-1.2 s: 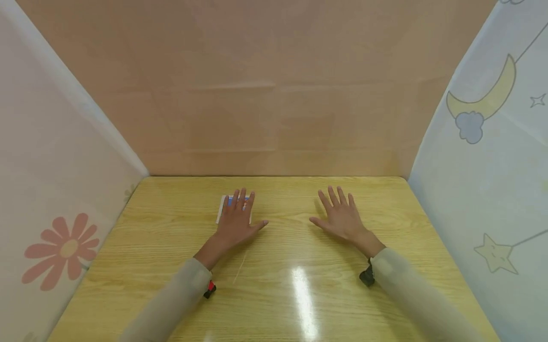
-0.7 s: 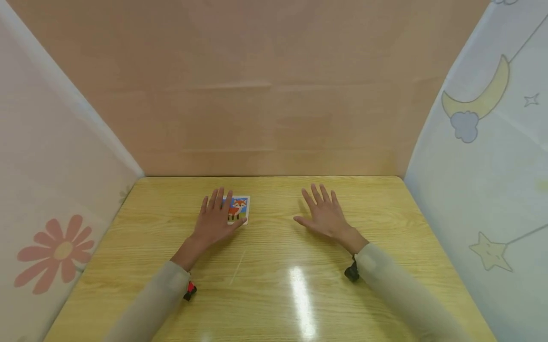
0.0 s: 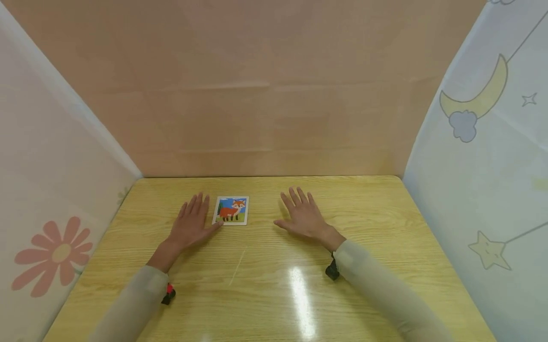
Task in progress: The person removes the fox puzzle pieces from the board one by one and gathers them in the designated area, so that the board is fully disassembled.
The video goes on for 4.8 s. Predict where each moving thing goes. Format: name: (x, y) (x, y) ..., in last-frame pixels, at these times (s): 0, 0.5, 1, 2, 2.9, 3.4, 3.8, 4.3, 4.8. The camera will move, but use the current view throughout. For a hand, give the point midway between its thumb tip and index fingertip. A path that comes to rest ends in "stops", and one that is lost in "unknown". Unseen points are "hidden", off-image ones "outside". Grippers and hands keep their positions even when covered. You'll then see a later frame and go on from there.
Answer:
fox puzzle board: (231, 211) (231, 211) (231, 211) (231, 210) (244, 217) (256, 223) (265, 228) (278, 233) (288, 239)
left hand: (215, 211) (216, 214) (218, 215) (218, 215) (229, 222) (242, 229) (251, 233) (263, 240) (274, 246)
right hand: (282, 208) (267, 210) (255, 212) (248, 214) (260, 222) (275, 228) (284, 233) (298, 239) (309, 246)

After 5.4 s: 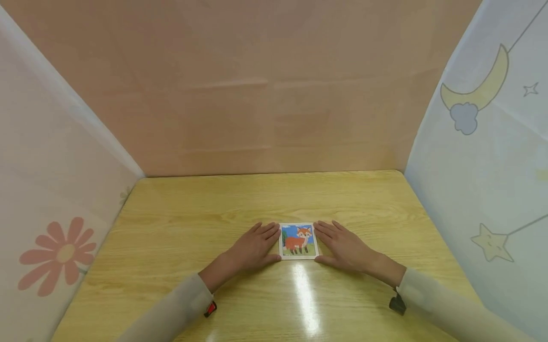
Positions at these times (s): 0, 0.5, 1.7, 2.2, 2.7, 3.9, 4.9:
right hand: (320, 247) (322, 251) (303, 229) (293, 230) (290, 234) stops

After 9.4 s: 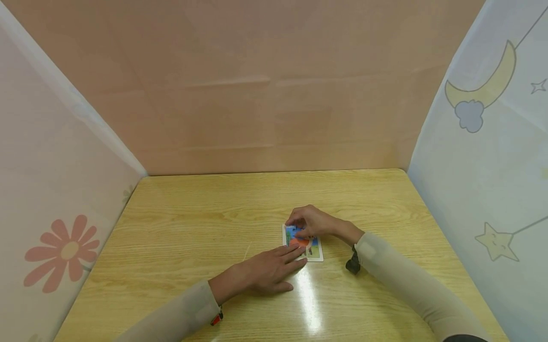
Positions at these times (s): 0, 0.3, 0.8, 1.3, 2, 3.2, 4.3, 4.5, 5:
blue and green puzzle piece: (292, 231) (292, 230) (296, 228) (306, 228) (326, 228) (343, 229) stops
right hand: (294, 235) (295, 233) (300, 232) (311, 231) (333, 230) (350, 232) (344, 230) (339, 229) (322, 227)

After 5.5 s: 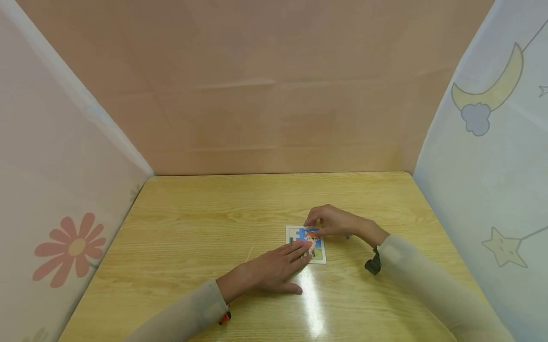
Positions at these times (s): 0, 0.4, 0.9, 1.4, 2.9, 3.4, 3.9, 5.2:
blue puzzle piece with fox ear: (304, 234) (304, 234) (304, 233) (304, 234) (304, 234) (304, 233) (305, 231) (333, 226)
right hand: (314, 234) (309, 236) (306, 238) (306, 239) (307, 239) (308, 237) (311, 236) (342, 230)

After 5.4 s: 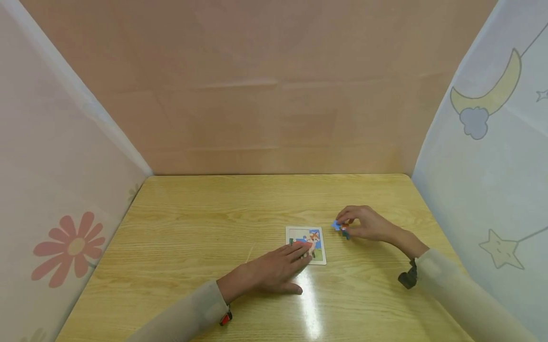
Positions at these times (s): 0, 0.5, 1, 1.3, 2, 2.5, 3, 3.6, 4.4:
blue puzzle piece with fox ear: (338, 226) (350, 226) (359, 228) (362, 230) (362, 232) (362, 231) (362, 232) (361, 229) hidden
right hand: (347, 230) (359, 230) (368, 233) (371, 234) (372, 236) (371, 237) (369, 234) (352, 229) (331, 232)

